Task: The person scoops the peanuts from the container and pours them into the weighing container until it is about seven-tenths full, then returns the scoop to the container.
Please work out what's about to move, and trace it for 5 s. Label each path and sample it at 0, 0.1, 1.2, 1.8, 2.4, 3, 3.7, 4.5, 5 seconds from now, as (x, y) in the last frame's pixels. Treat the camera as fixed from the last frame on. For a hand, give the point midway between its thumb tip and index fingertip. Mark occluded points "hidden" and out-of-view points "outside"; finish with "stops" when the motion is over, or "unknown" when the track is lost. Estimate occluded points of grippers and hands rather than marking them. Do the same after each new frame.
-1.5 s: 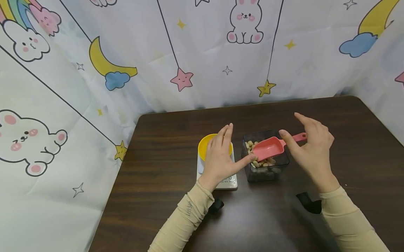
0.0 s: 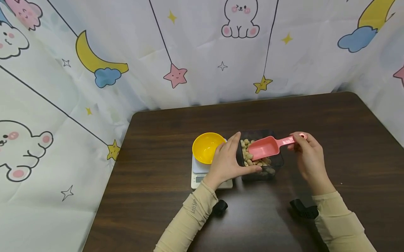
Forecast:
pink plastic scoop: (271, 146) (271, 145) (269, 147) (264, 148) (267, 151) (269, 151) (262, 133) (235, 132) (226, 134)
scoopful of peanuts: hidden hidden hidden (248, 155) (249, 155) (252, 152) (245, 135) (227, 136) (218, 141)
right hand: (294, 135) (295, 135) (290, 137) (287, 138) (293, 143) (294, 146) (291, 126) (259, 122) (247, 123)

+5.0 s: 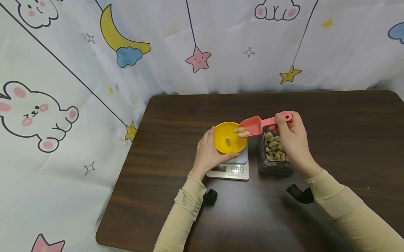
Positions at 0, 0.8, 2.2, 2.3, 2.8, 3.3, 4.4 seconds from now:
pink plastic scoop: (258, 125) (263, 121) (303, 133) (302, 133) (298, 135) (293, 139) (290, 145)
scoopful of peanuts: (242, 132) (229, 143) stops
left hand: (227, 140) (233, 132) unknown
right hand: (278, 115) (289, 112) (336, 123) (335, 123) (321, 127) (322, 130) (315, 137)

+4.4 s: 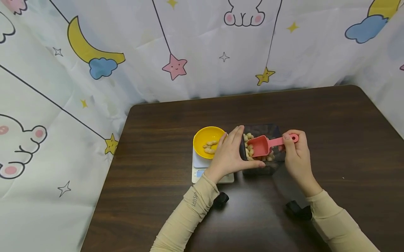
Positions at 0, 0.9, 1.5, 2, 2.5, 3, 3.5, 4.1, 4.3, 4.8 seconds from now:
pink plastic scoop: (266, 145) (269, 145) (266, 146) (270, 146) (272, 139) (256, 128) (242, 130) (240, 130) (244, 128) (275, 122)
scoopful of peanuts: hidden hidden (250, 150) (252, 148) (253, 139) (238, 131) (227, 134) (213, 147) hidden hidden
left hand: (254, 144) (255, 144) (255, 143) (255, 143) (248, 137) (217, 134) (211, 144) (212, 144) (212, 142) (230, 136)
right hand: (287, 135) (293, 137) (292, 138) (297, 137) (301, 131) (283, 121) (263, 120) (259, 121) (266, 119) (307, 112)

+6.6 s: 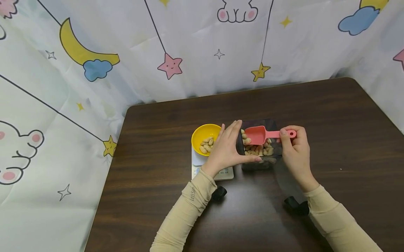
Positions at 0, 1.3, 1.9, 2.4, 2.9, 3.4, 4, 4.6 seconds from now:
pink plastic scoop: (262, 135) (262, 134) (268, 132) (271, 132) (268, 124) (249, 120) (237, 126) (235, 128)
scoopful of peanuts: (246, 138) (246, 137) (247, 134) (249, 134) (243, 127) (227, 125) (220, 132) (217, 140)
left hand: (252, 139) (252, 139) (252, 139) (252, 138) (241, 129) (216, 129) (207, 140) unknown
right hand: (283, 131) (284, 128) (296, 129) (300, 128) (296, 118) (276, 113) (258, 116) (252, 119)

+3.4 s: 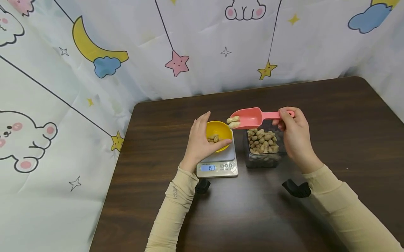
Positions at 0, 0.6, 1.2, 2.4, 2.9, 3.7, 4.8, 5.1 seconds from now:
pink plastic scoop: (256, 117) (243, 123) (241, 125) (275, 110) (287, 119) (281, 125) (277, 132) (277, 131)
scoopful of peanuts: (234, 122) (226, 129) (223, 136) hidden hidden hidden hidden hidden
left hand: (222, 126) (213, 137) unknown
right hand: (282, 110) (264, 114) (258, 117) (305, 97) (315, 104) (294, 114) (292, 121) (289, 123)

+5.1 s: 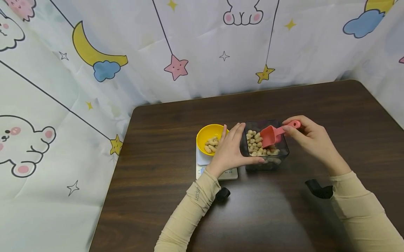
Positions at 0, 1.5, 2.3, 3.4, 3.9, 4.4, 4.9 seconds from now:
pink plastic scoop: (275, 134) (274, 136) (271, 139) (266, 135) (267, 135) (267, 140) (266, 139)
right hand: (287, 127) (292, 130) (290, 135) (285, 132) (287, 132) (286, 137) (285, 138)

